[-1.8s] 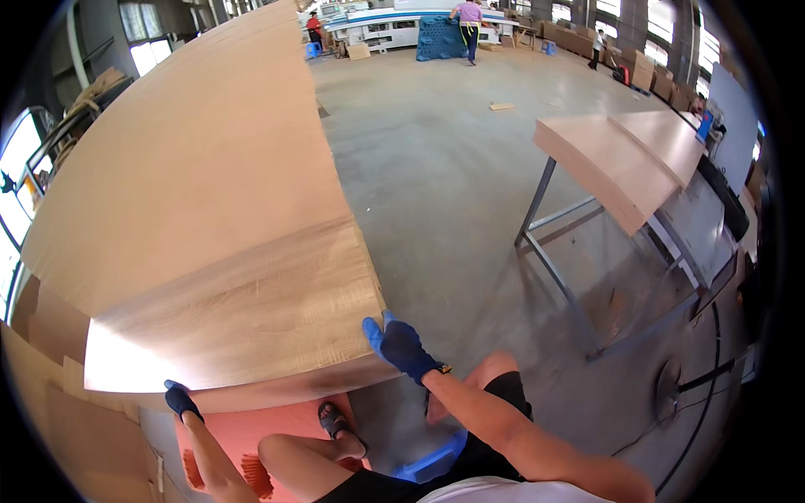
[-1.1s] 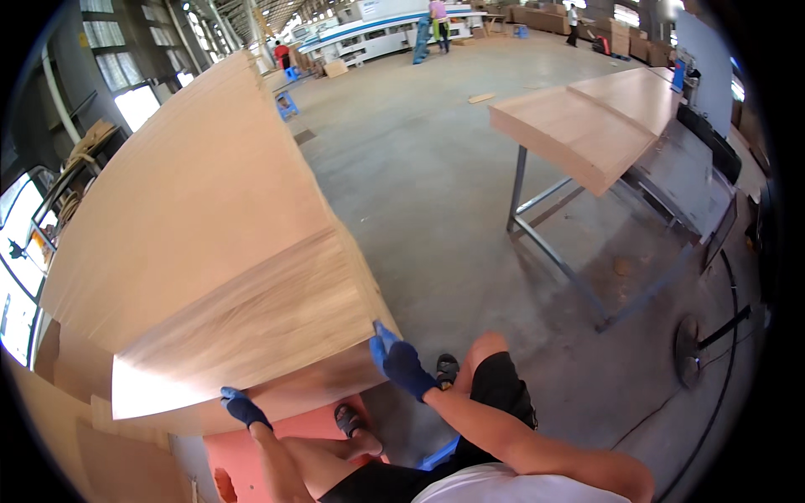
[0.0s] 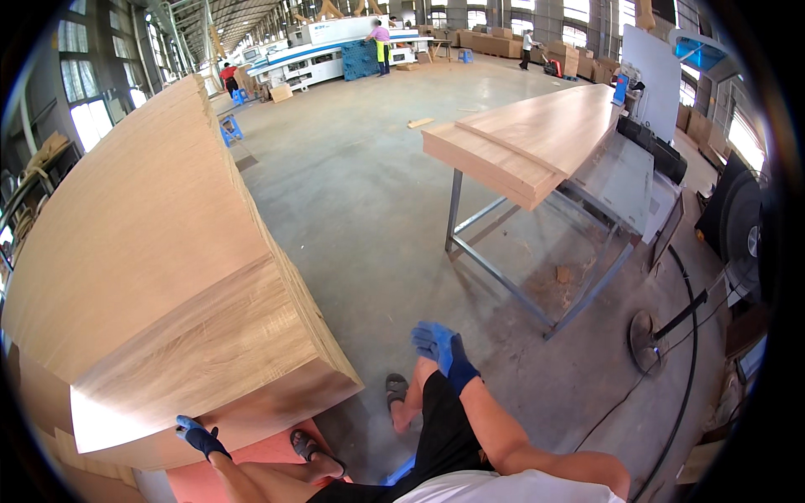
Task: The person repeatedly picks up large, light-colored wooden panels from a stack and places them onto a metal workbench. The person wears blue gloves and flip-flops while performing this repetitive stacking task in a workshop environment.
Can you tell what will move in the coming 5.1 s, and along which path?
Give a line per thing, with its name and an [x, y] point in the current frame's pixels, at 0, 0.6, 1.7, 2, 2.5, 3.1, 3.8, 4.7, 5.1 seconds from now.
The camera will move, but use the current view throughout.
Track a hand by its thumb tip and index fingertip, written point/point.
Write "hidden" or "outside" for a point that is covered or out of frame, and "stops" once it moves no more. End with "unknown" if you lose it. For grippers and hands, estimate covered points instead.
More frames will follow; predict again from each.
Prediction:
light wood-grain panel: [551, 126] [531, 138] [365, 303] [335, 353] [239, 359] [198, 367] [196, 364] [183, 354] [187, 357]
left hand: [176, 416]/[184, 419] [176, 416]/[183, 420] [207, 461]/[219, 448] [187, 500]/[191, 485] [160, 458]/[162, 451] [160, 427]/[159, 434] [143, 427]/[152, 442] [177, 417]/[182, 420] [177, 415]/[182, 419]
right hand: [434, 325]/[421, 325] [553, 188]/[530, 187] [622, 230]/[607, 215] [618, 224]/[599, 213] [369, 365]/[354, 368] [348, 317]/[347, 312] [303, 331]/[319, 325] [306, 347]/[313, 334] [358, 368]/[353, 362]

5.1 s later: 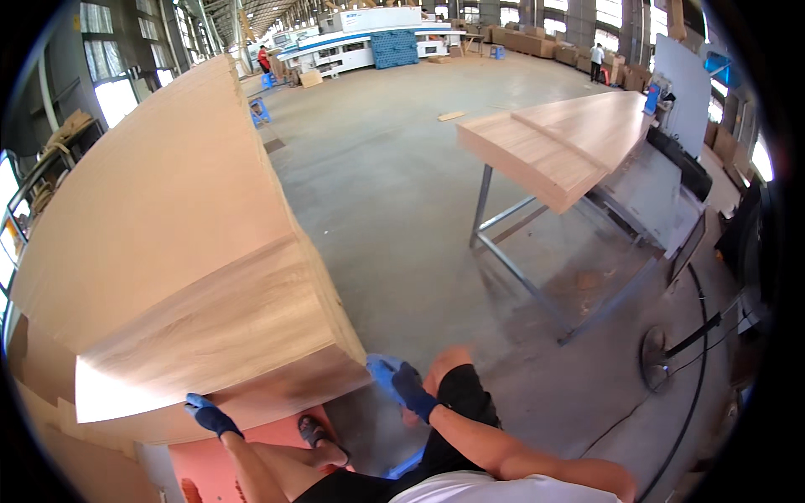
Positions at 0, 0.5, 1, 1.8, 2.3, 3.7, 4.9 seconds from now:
light wood-grain panel: [589, 123] [589, 123] [564, 143] [402, 273] [348, 344] [210, 343] [191, 331]
left hand: [188, 393]/[192, 397] [189, 393]/[193, 396] [186, 390]/[180, 396] [259, 426]/[260, 420] [190, 479]/[197, 466] [158, 400]/[165, 416] [181, 396]/[189, 396]
right hand: [377, 358]/[372, 352] [561, 230]/[533, 225] [566, 197]/[540, 202] [643, 240]/[616, 230] [641, 216]/[624, 210] [328, 316]/[343, 317] [319, 313]/[331, 320]

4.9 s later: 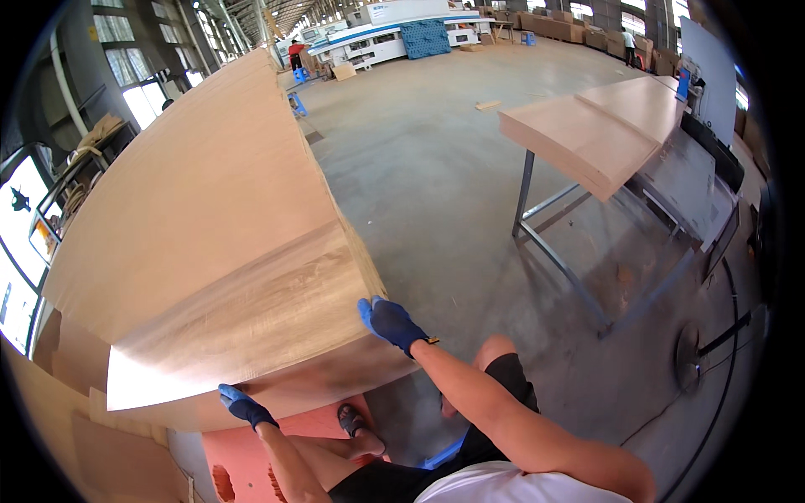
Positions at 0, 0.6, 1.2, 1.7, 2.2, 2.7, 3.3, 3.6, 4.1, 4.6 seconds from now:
light wood-grain panel: [634, 103] [634, 103] [634, 103] [600, 129] [541, 185] [439, 300] [345, 321] [283, 321] [250, 317] [246, 320]
left hand: [220, 385]/[228, 384] [215, 386]/[231, 388] [219, 386]/[228, 387] [218, 389]/[208, 389] [402, 304]/[425, 298] [229, 447]/[225, 432] [190, 449]/[187, 439] [221, 397]/[227, 397] [195, 381]/[196, 396] [178, 387]/[187, 401]
right hand: [364, 301]/[376, 308] [395, 372]/[395, 363] [546, 272]/[528, 267] [627, 176]/[600, 175] [503, 315]/[488, 317] [679, 244]/[663, 226] [527, 312]/[515, 292] [366, 392]/[355, 389] [417, 270]/[418, 272] [372, 293]/[384, 296]

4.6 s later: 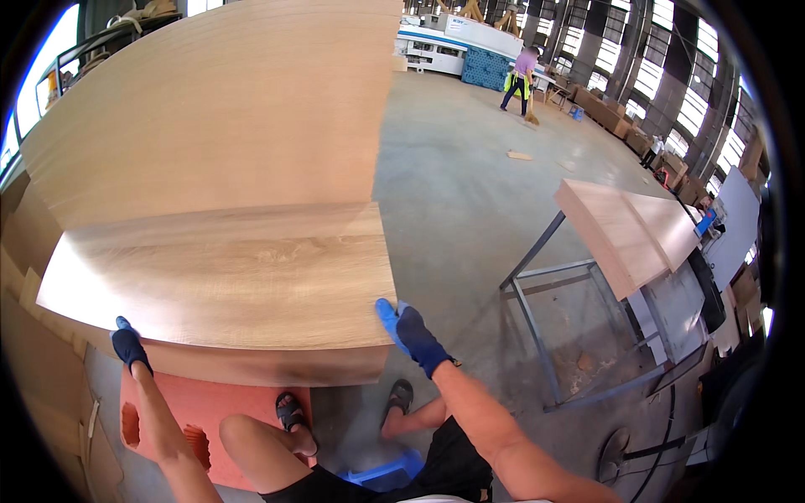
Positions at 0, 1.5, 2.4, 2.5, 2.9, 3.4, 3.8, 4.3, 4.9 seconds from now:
light wood-grain panel: [662, 224] [662, 224] [662, 224] [662, 224] [668, 250] [628, 319] [589, 357] [504, 362] [269, 290]
left hand: [117, 314]/[121, 332] [169, 326]/[160, 336] [168, 325]/[158, 334] [168, 324]/[158, 334] [168, 332]/[150, 332] [445, 389]/[454, 393] [232, 384]/[251, 363] [113, 379]/[122, 364] [145, 358]/[150, 353]
right hand: [381, 302]/[386, 308] [374, 317]/[382, 309] [590, 332]/[568, 318] [618, 322]/[594, 307] [638, 279]/[623, 269] [498, 434]/[490, 405] [656, 372]/[637, 354] [641, 353]/[633, 335] [337, 434]/[323, 429]

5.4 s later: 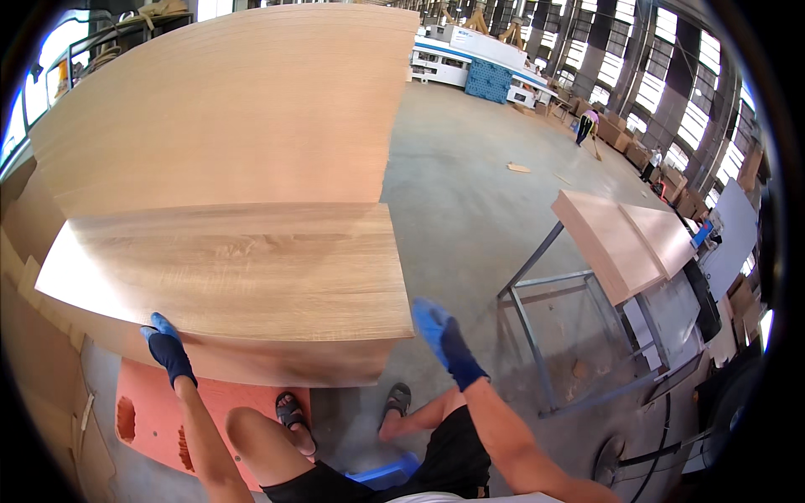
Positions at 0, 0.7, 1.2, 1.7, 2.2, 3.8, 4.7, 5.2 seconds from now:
light wood-grain panel: [659, 235] [659, 235] [659, 235] [659, 235] [659, 235] [523, 313] [284, 315] [240, 279]
left hand: [154, 314]/[151, 323] [143, 307]/[151, 327] [156, 305]/[167, 321] [186, 330]/[183, 324] [185, 330]/[180, 326] [287, 425]/[303, 417] [143, 351]/[148, 343] [143, 308]/[137, 311]
right hand: [420, 311]/[417, 299] [376, 315]/[395, 302] [372, 313]/[389, 300] [380, 313]/[395, 299] [428, 335]/[411, 330] [650, 366]/[632, 353] [378, 407]/[363, 405] [458, 296]/[452, 296]

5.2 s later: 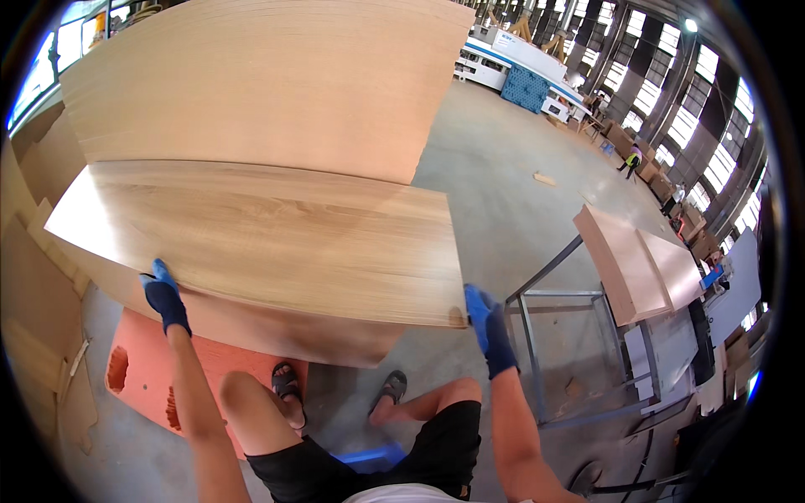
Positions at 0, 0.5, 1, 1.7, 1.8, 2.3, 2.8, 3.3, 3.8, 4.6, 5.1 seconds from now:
light wood-grain panel: [673, 267] [673, 267] [673, 267] [673, 267] [673, 267] [673, 267] [673, 267] [673, 267] [641, 268] [491, 322] [413, 358]
left hand: [156, 259]/[149, 261] [142, 252]/[136, 262] [126, 248]/[131, 266] [173, 263]/[179, 272] [195, 277]/[196, 278] [270, 323]/[265, 319] [226, 296]/[224, 290] [207, 301]/[200, 292] [197, 304]/[189, 295] [250, 396]/[254, 407] [110, 383]/[114, 363]
right hand: [472, 289]/[466, 289] [430, 286]/[430, 295] [400, 285]/[407, 296] [392, 283]/[399, 290] [396, 281]/[401, 288] [373, 382]/[372, 368] [385, 405]/[376, 405] [574, 355]/[556, 343] [640, 315]/[626, 306] [644, 397]/[625, 376] [638, 380]/[630, 360]

